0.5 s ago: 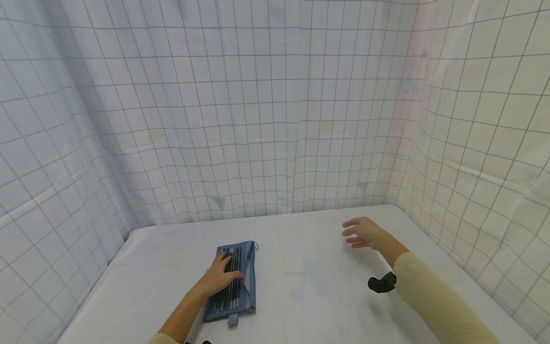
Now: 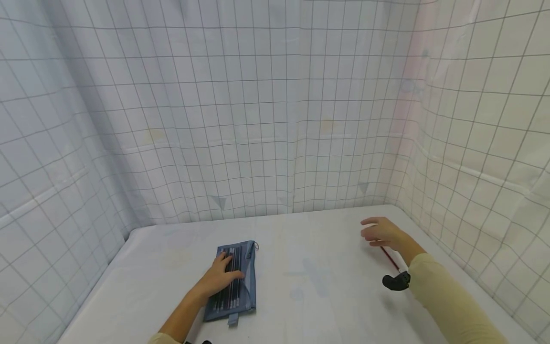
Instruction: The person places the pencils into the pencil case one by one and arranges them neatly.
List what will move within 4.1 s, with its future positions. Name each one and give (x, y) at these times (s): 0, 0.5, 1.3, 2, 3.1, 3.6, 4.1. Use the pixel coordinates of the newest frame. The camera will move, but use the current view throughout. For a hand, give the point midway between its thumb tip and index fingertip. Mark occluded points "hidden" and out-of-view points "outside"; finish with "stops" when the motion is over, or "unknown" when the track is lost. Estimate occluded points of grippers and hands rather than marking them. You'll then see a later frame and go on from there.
red pencil: (385, 251) (385, 251) (384, 248) (375, 242) (331, 247) (312, 250) (292, 257)
right hand: (353, 229) (368, 237) (368, 240) (359, 232) (318, 234) (300, 237) (280, 244)

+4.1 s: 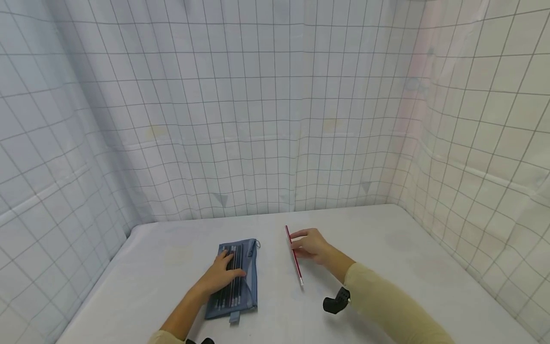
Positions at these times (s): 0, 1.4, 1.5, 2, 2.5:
red pencil: (294, 256) (248, 268) (247, 271) hidden hidden
right hand: (281, 243) (240, 257) (241, 255) (241, 254) (259, 241)

